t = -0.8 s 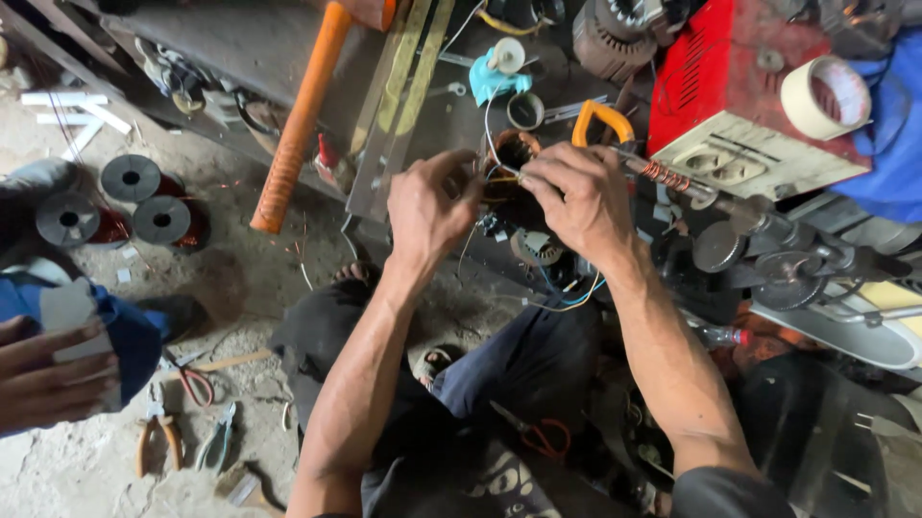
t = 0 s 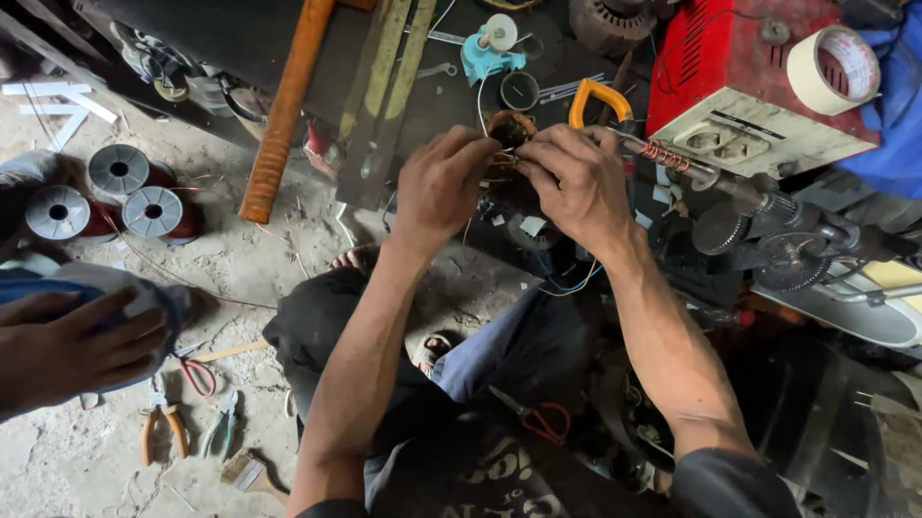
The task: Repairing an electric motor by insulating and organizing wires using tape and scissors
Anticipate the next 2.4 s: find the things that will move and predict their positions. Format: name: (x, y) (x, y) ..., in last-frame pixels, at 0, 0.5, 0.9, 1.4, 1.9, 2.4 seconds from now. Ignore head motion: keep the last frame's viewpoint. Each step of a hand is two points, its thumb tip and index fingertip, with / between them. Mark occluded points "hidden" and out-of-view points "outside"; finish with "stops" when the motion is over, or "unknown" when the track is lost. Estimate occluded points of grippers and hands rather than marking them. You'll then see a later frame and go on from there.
white motor lead wire with copper end: (490, 140) (478, 124) (484, 141) (485, 155) stops
left hand: (489, 149)/(498, 146) (489, 152)/(498, 153) (500, 166)/(498, 140) (450, 166)/(449, 148) (450, 174)/(463, 147) (459, 181)/(469, 168)
right hand: (520, 156)/(520, 151) (513, 160)/(507, 139) (514, 158)/(510, 152) (511, 164)/(506, 162) stops

